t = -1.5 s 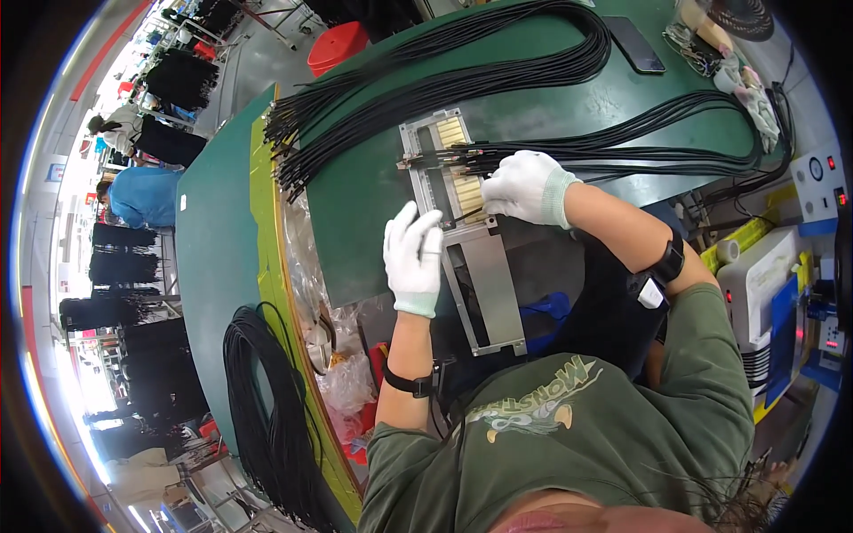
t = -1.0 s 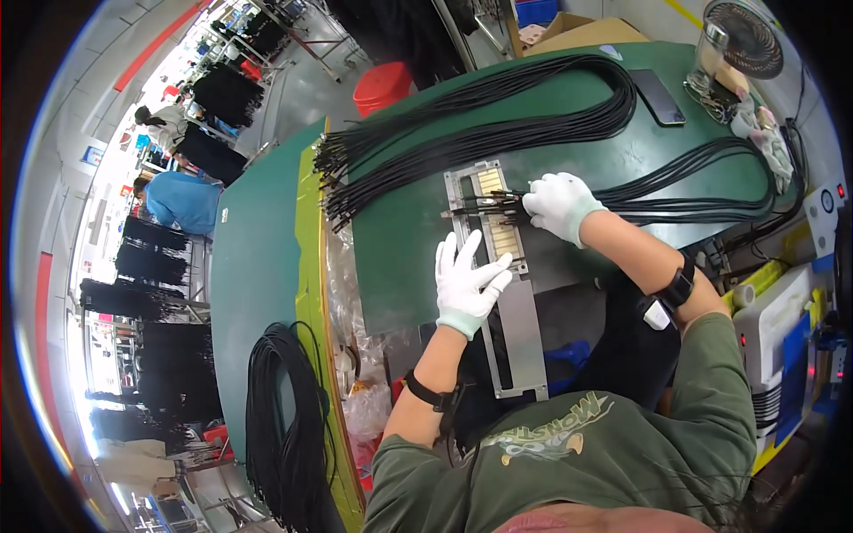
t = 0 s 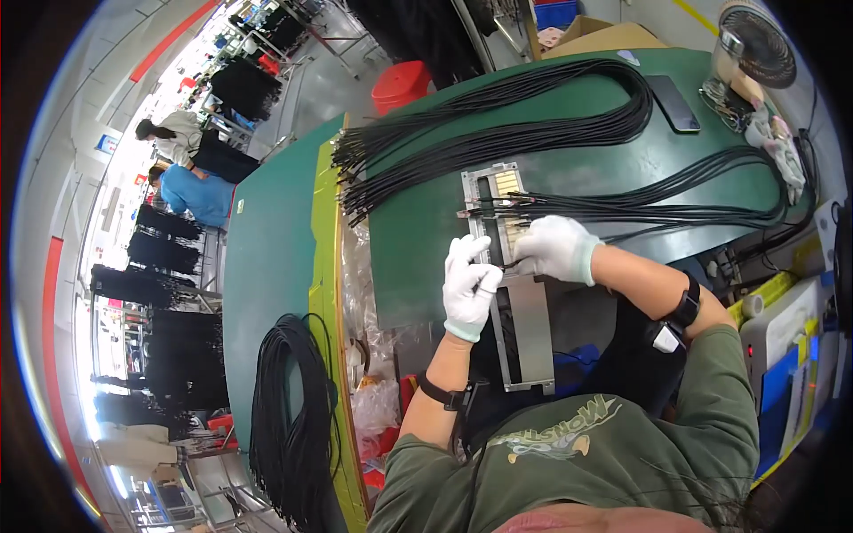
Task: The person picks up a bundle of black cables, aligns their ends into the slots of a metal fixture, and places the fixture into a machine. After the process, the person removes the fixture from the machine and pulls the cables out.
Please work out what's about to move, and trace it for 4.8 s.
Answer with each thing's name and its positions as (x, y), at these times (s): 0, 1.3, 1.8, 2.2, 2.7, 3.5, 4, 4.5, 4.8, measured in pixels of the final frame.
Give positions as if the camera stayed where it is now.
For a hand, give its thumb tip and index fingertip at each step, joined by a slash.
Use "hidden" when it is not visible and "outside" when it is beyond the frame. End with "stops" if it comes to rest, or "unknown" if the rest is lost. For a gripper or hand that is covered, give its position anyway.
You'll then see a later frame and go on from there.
looped bundle of black cables: (642, 212) (664, 216) (669, 212) (662, 212) (668, 215) (651, 197) stops
left hand: (496, 272)/(494, 273) (479, 256)/(479, 248) (479, 253)/(479, 246) (484, 256)/(484, 247) (522, 269)/(518, 254) (506, 265)/(501, 260) (466, 249)/(471, 243) (469, 248)/(474, 242) (478, 251)/(481, 242)
right hand: (521, 270)/(521, 258) (540, 244)/(548, 239) (539, 245)/(547, 242) (536, 245)/(544, 243) (542, 224)/(547, 216) (519, 266)/(518, 257) (539, 237)/(541, 231) stops

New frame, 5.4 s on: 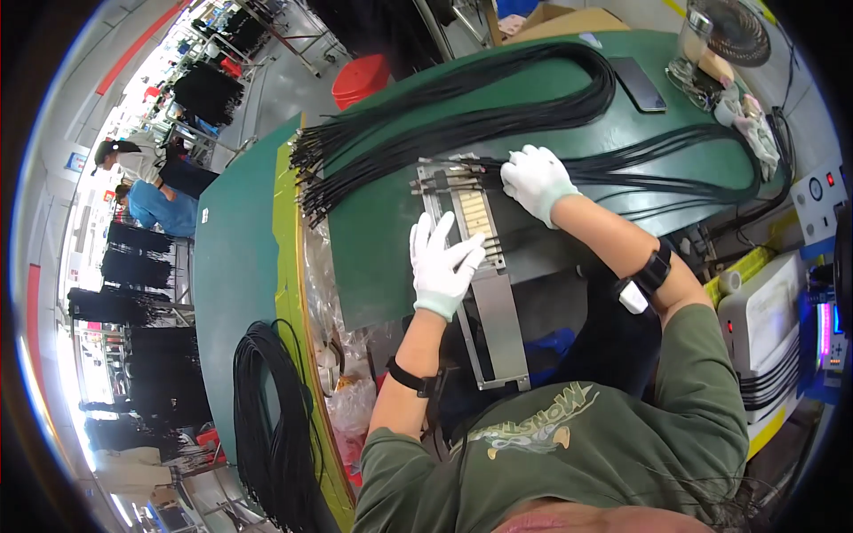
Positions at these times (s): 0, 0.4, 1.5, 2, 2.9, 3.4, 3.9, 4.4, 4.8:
looped bundle of black cables: (629, 177) (615, 175) (619, 177) (609, 168) (608, 168) (604, 171) (614, 174) stops
left hand: (475, 251)/(472, 237) (447, 245)/(447, 243) (429, 239)/(433, 232) (478, 249)/(474, 230) (441, 233)/(434, 225) (449, 240)/(445, 235) (451, 247)/(440, 232) (424, 237)/(418, 226) (423, 238)/(423, 228)
right hand: (509, 188)/(513, 181) (493, 234)/(492, 223) (507, 219)/(509, 214) (495, 199)/(497, 189) (513, 207)/(511, 199) (494, 233)/(489, 216) (470, 256)/(469, 241) (490, 224)/(492, 219) (495, 215)/(501, 212)

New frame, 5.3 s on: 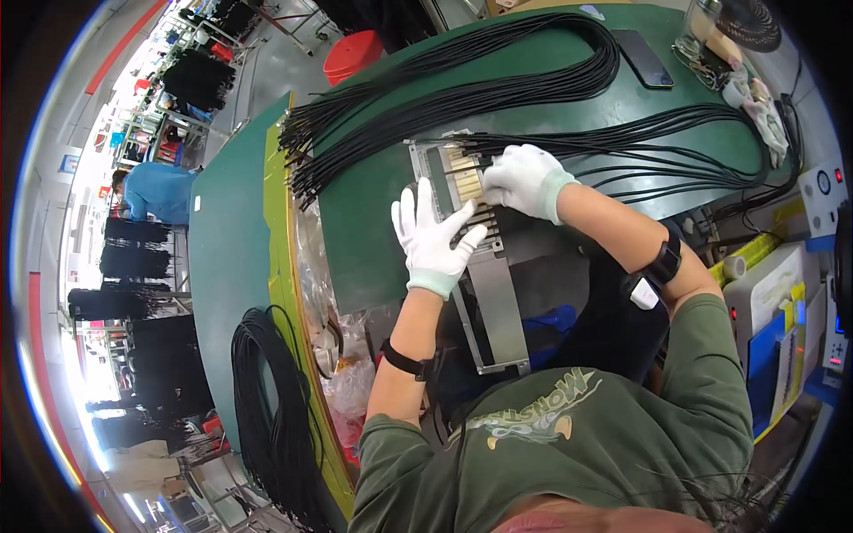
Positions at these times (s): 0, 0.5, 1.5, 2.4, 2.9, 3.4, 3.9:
left hand: (476, 224)/(470, 203) (425, 204)/(419, 206) (446, 216)/(442, 215) (422, 206)/(422, 198) (472, 215)/(468, 195) (451, 207)/(445, 203) (419, 201)/(416, 197)
right hand: (492, 191)/(496, 183) (503, 163)/(508, 156) (465, 223)/(466, 211) (493, 190)/(501, 186) (501, 154)/(508, 146) (477, 201)/(477, 191) (487, 185)/(488, 179)

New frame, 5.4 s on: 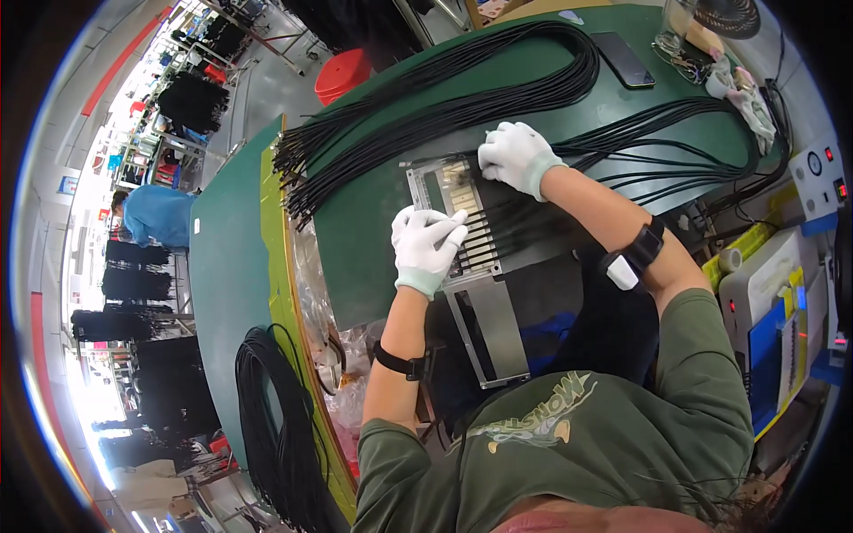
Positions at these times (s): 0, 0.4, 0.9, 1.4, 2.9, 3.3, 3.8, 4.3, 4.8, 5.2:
looped bundle of black cables: (613, 141) (612, 142) (612, 143) (611, 144) (600, 147) (607, 144) (609, 143) (595, 146) (601, 143) (593, 147)
left hand: (459, 232)/(459, 217) (440, 218)/(435, 212) (424, 221)/(420, 222) (414, 215)/(414, 209) (442, 219)/(437, 220) (421, 215)/(418, 218) (415, 212)/(417, 210) (461, 221)/(453, 203) (453, 208)/(451, 202) (429, 205)/(428, 206)
right hand: (488, 172)/(489, 163) (479, 192)/(481, 183) (481, 202)/(477, 193) (483, 194)/(489, 191) (462, 216)/(464, 205) (478, 192)/(481, 186) (484, 192)/(489, 189) (478, 192)/(485, 185) (492, 161)/(492, 154) (483, 181)/(481, 174)

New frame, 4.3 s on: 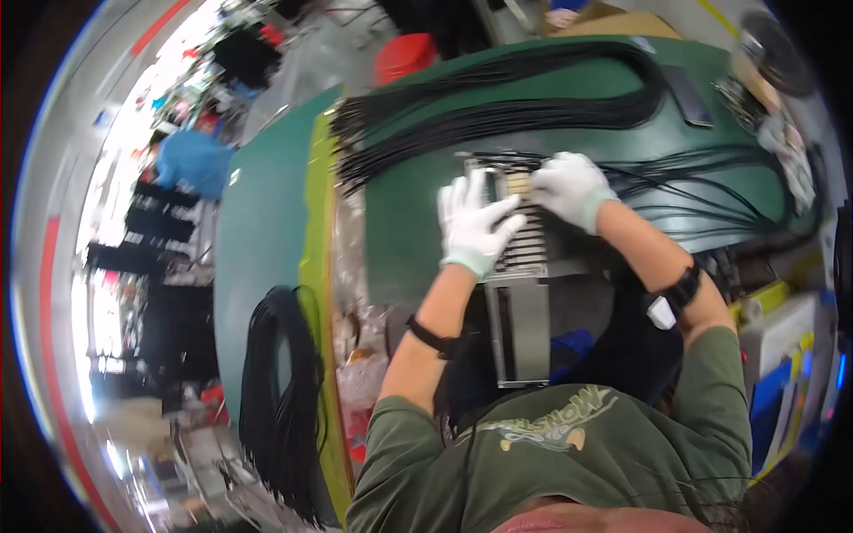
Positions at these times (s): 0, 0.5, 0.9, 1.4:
left hand: (516, 217)/(511, 198) (511, 203)/(509, 197) (489, 195)/(487, 196) (490, 201)/(488, 201)
right hand: (538, 193)/(545, 188) (555, 166)/(557, 159) (544, 184)/(544, 176) (533, 196)/(535, 188)

